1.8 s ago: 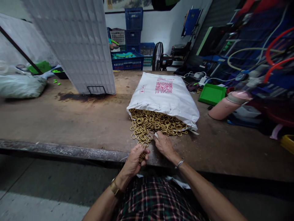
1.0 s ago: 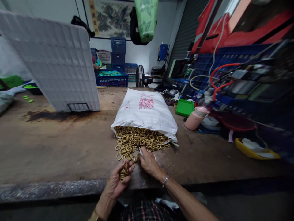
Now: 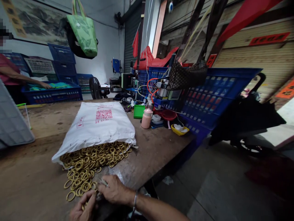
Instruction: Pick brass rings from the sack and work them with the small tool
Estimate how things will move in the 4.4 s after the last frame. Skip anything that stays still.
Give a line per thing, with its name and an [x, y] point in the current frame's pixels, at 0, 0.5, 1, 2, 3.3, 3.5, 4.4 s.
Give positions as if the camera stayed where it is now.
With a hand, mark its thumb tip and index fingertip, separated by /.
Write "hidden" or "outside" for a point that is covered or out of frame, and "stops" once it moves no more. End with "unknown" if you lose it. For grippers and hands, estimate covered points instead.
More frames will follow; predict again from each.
small white-handled snips: [103, 182] [107, 182] [110, 179] [106, 191] hidden hidden [101, 182]
handful of brass rings: [85, 206] [90, 207] [95, 208] [94, 206] hidden hidden hidden
left hand: [98, 193]/[97, 193] [102, 192]/[103, 192] [102, 191]/[102, 197] [97, 193]/[99, 199] [111, 220]/outside [112, 218]/[108, 219] unknown
right hand: [99, 187]/[103, 191] [104, 187]/[105, 189] [103, 185]/[105, 191] [110, 193]/[104, 196] outside outside [100, 187]/[96, 183]

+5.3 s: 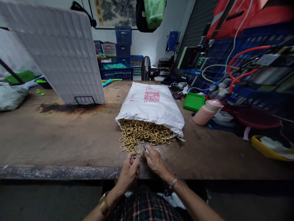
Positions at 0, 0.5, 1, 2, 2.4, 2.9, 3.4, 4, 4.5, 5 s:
small white-handled snips: [147, 151] [150, 154] [152, 156] [146, 163] [141, 147] [146, 149] [150, 154] [149, 156] [145, 162] [143, 154]
handful of brass rings: [135, 157] [143, 158] [145, 160] [142, 163] [139, 166] [134, 171] [142, 162] [141, 161] [140, 162] [137, 166]
left hand: [140, 156]/[138, 155] [143, 159]/[145, 162] [147, 161]/[146, 166] [144, 162]/[143, 169] [139, 162]/[140, 165] [137, 157]/[137, 161] [143, 160]/[144, 164] [143, 159]/[142, 166] [141, 158]/[141, 164] [136, 163]/[138, 171]
right hand: [146, 152]/[143, 152] [145, 154]/[146, 162] [147, 156]/[148, 161] [150, 165]/[145, 164] [141, 149]/[141, 148] [146, 151]/[144, 150] [144, 156]/[146, 163] [143, 156]/[145, 162] [148, 166]/[143, 166] [145, 158]/[143, 157]

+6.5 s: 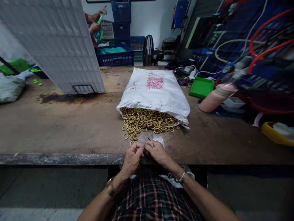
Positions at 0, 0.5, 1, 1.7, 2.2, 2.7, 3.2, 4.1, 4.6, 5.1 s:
small white-handled snips: [151, 143] [150, 143] [149, 147] [145, 139] [137, 133] [150, 133] [149, 137] [150, 139] [151, 140] [146, 144]
handful of brass rings: [142, 150] [142, 151] [142, 148] [140, 153] [127, 160] [133, 152] [145, 146] [143, 144] [142, 144] [141, 146]
left hand: [145, 146]/[144, 150] [143, 147]/[143, 153] [143, 146]/[142, 153] [140, 150]/[139, 155] [131, 148]/[133, 147] [136, 143]/[136, 144] [145, 143]/[147, 141] [145, 143]/[145, 146] [142, 141]/[142, 146] [143, 142]/[142, 148]
right hand: [145, 145]/[147, 150] [144, 144]/[146, 150] [147, 147]/[147, 151] [148, 143]/[145, 142] [137, 134]/[138, 135] [144, 135]/[146, 138] [143, 143]/[147, 144] [145, 138]/[147, 144] [149, 141]/[147, 144] [149, 148]/[144, 146]

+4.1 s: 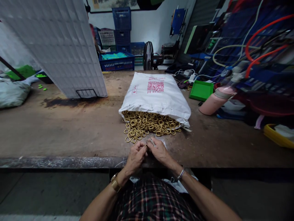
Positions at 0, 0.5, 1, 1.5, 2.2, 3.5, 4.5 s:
small white-handled snips: [153, 142] [153, 143] [148, 147] [151, 140] [151, 142] [151, 141] [148, 149]
handful of brass rings: [145, 147] [145, 147] [144, 149] [139, 155] [140, 155] [143, 152] [142, 150]
left hand: [147, 146]/[147, 149] [144, 144]/[145, 149] [145, 145]/[144, 151] [142, 143]/[143, 148] [143, 145]/[142, 150] [145, 146]/[145, 149] [144, 148]/[142, 153]
right hand: [148, 141]/[150, 147] [151, 144]/[150, 147] [152, 152]/[147, 149] [146, 142]/[148, 149] [144, 144]/[145, 149] [145, 143]/[146, 148] [152, 153]/[147, 151]

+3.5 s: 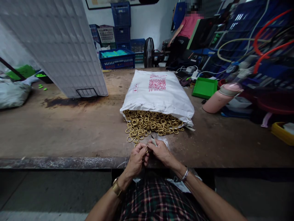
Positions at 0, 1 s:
small white-handled snips: [153, 141] [150, 149]
right hand: [147, 144]/[148, 148] [154, 153]/[149, 151]

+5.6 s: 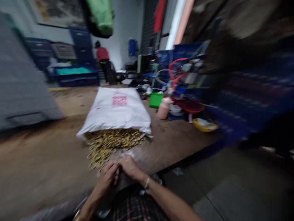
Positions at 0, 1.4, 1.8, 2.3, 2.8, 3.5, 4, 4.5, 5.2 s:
small white-handled snips: [121, 156] [117, 168] [114, 153] [115, 151] [116, 161] [118, 159] [115, 169] [113, 156] [110, 153]
handful of brass rings: hidden [109, 176] [100, 189] [98, 185] [107, 170] [107, 178] [107, 177] [99, 191] [93, 189]
left hand: [118, 164]/[118, 173] [111, 167]/[111, 175] [103, 172]/[106, 178] [100, 172]/[102, 173] [108, 165]/[111, 169] [109, 168]/[111, 173] [108, 168]/[109, 175] [101, 173]/[104, 180] [95, 174]/[97, 177]
right hand: [113, 162]/[112, 167] [122, 171]/[117, 170] [115, 155]/[116, 153] [117, 153]/[117, 151] [114, 161]/[113, 163] [113, 162]/[114, 168] [119, 173]/[113, 174] [114, 158]/[112, 159] [108, 155]/[107, 157]

